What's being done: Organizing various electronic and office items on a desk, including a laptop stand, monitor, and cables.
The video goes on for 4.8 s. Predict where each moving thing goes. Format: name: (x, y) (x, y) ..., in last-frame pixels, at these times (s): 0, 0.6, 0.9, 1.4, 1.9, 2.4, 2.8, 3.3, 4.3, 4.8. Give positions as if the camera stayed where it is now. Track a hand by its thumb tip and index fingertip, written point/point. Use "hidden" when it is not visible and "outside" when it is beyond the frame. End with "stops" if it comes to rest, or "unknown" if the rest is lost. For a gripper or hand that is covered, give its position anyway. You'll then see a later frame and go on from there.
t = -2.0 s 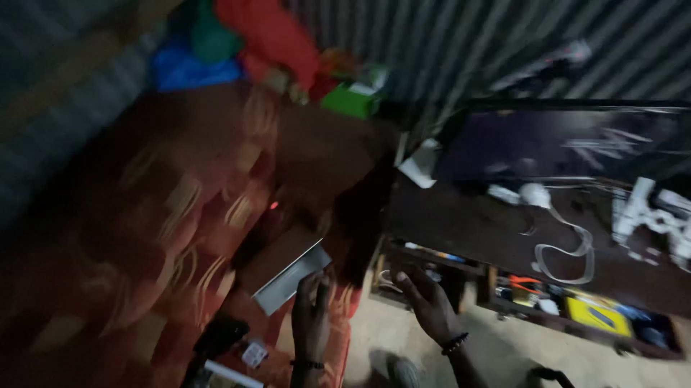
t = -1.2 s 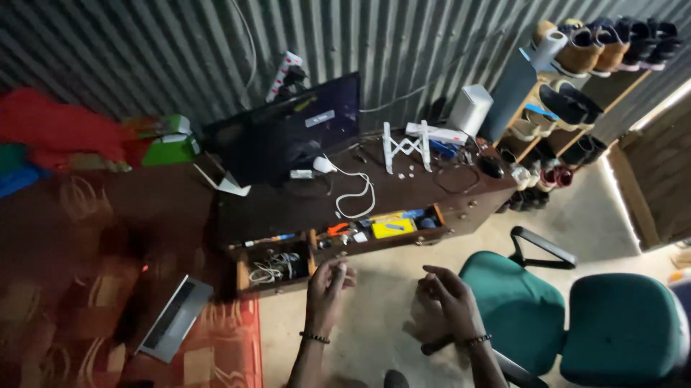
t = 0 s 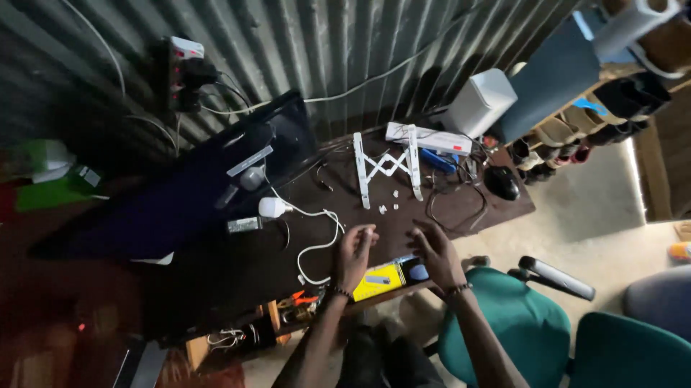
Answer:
white folding laptop stand: (388, 165) (384, 159) (380, 192) (377, 204) (379, 210) (381, 216) (384, 224) (371, 241) (263, 380) outside
left hand: (369, 232)/(373, 228) (361, 167)/(345, 155) (350, 199)/(346, 190) (349, 225)/(340, 218) (357, 224)/(346, 208) (360, 231)/(348, 226) (376, 239)/(361, 231) (368, 252)/(355, 248) outside/(257, 374) outside
right hand: (418, 234)/(415, 223) (413, 162)/(417, 145) (412, 190)/(414, 176) (417, 210)/(407, 202) (409, 203)/(409, 197) (402, 209)/(407, 204) (399, 225)/(401, 223) (384, 245)/(382, 236) (323, 387)/(314, 382) outside

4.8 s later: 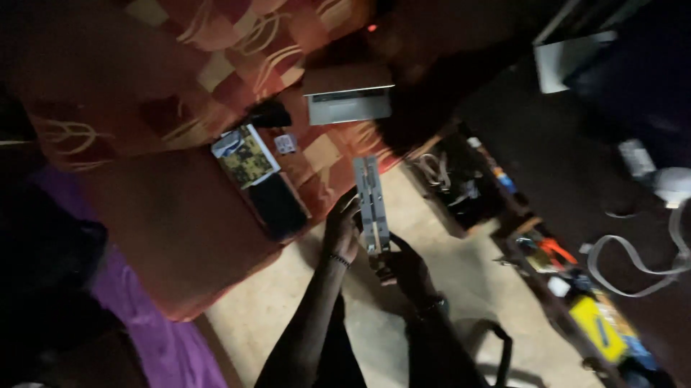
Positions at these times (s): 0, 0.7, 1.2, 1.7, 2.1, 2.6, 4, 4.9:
white folding laptop stand: (373, 210) (328, 192) (320, 175) (315, 177) (315, 177) (315, 177) hidden hidden
white USB cable: (642, 262) (642, 262) (642, 262) (642, 262) (642, 262) (642, 262) (679, 241) outside
left hand: (357, 202)/(359, 189) (319, 190)/(323, 179) (317, 181)/(313, 172) (347, 195)/(349, 187) (451, 252)/(463, 230) (552, 312)/(568, 299) (604, 233)/(615, 224) outside
right hand: (386, 257)/(385, 233) (334, 223)/(335, 218) (322, 212)/(328, 199) (353, 200)/(357, 187) (458, 243)/(456, 242) (560, 308)/(558, 293) (679, 245)/(688, 249) outside

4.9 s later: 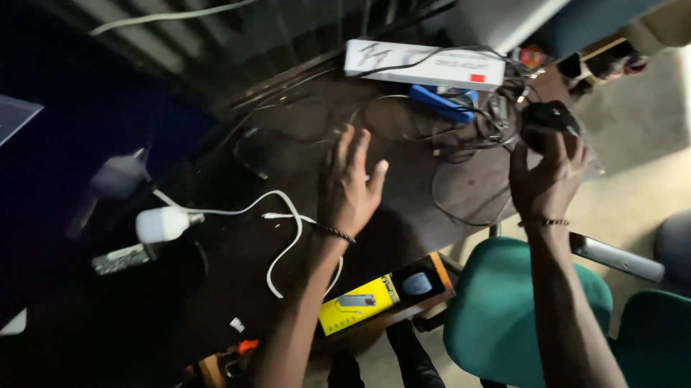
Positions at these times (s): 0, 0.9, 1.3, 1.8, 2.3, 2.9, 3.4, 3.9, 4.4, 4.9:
white laptop stand box: (424, 66) (424, 66) (424, 66) (424, 66) (424, 66) (424, 66) (420, 67) (434, 80) (401, 181) (342, 297)
black wired mouse: (551, 125) (497, 259) (471, 269) (545, 213) (498, 156) (472, 157) stops
left hand: (384, 164)/(362, 130) (487, 217)/(496, 206) (488, 252)/(501, 231) (446, 222)/(450, 207) (453, 222)/(466, 195) (455, 221)/(451, 206) (399, 141)/(397, 127) (378, 130)/(334, 71) (329, 214)/(321, 163) (293, 342)/(277, 309)
right hand: (522, 145)/(530, 135) (523, 294)/(501, 241) (472, 297)/(487, 239) (534, 231)/(574, 191) (506, 162)/(511, 149) (476, 168)/(497, 150) (490, 67)/(506, 70) (519, 91)/(524, 68) (479, 214)/(495, 153) (388, 311)/(390, 271)

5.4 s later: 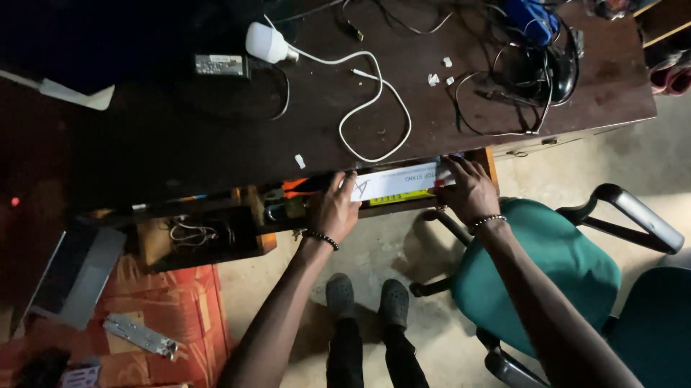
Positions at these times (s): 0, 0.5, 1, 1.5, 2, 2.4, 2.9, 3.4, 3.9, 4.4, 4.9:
white laptop stand box: (399, 180) (390, 173) (385, 174) (400, 181) (400, 181) (400, 181) (400, 181) (400, 181) (400, 181) (400, 181) hidden
left hand: (359, 203)/(355, 173) (354, 192)/(347, 178) (342, 193)/(340, 185) (467, 212)/(471, 198) (606, 116)/(605, 103) outside outside outside outside outside outside
right hand: (438, 189)/(445, 158) (436, 177)/(440, 163) (438, 182)/(444, 170) (560, 206)/(565, 193) (623, 99)/(629, 81) (665, 5)/outside outside outside outside outside outside

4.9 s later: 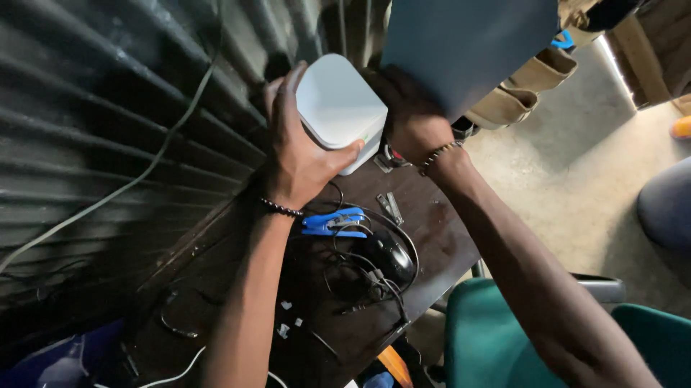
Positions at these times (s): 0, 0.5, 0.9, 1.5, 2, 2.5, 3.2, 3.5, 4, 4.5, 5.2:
white tower router: (341, 110) (339, 111) (349, 102) (349, 102) (349, 102) (340, 92) (377, 63) (379, 63) (388, 67) stops
dark round container: (382, 84) (382, 81) (408, 98) (540, 194) (532, 217) (485, 213) (485, 213) (485, 213) (468, 211) (423, 180) (335, 121)
left hand: (356, 141)/(301, 64) (362, 152)/(270, 82) (368, 177)/(326, 173) (496, 206)/(492, 164) (499, 225)/(489, 185) (366, 156)/(318, 140) (397, 114)/(355, 85) (396, 113)/(351, 81) (437, 203)/(432, 186) (421, 191)/(404, 165) (332, 121)/(317, 106)
right hand: (383, 113)/(371, 73) (359, 121)/(355, 80) (396, 122)/(403, 73) (494, 211)/(517, 161) (493, 237)/(514, 178) (337, 143)/(368, 64) (374, 86)/(392, 25) (387, 86)/(399, 37) (461, 222)/(491, 174) (418, 196)/(435, 153) (341, 146)/(343, 126)

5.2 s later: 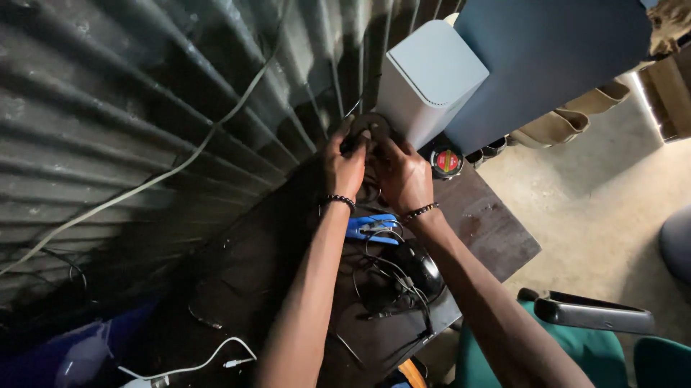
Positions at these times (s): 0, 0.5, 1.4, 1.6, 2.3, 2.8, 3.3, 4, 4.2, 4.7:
silver nail clipper: (418, 209) (418, 209) (418, 209) (418, 209) (419, 205) (425, 248) (389, 354) outside outside hidden
left hand: (367, 134)/(353, 118) (371, 143)/(355, 137) (365, 172)/(348, 153) (366, 219)/(370, 207) (415, 289)/(416, 273) (424, 320)/(402, 283) outside outside outside outside
right hand: (376, 158)/(380, 139) (383, 164)/(384, 144) (415, 203)/(416, 170) (441, 226)/(438, 206) (422, 227)/(430, 220) (448, 296)/(445, 278) outside outside outside outside

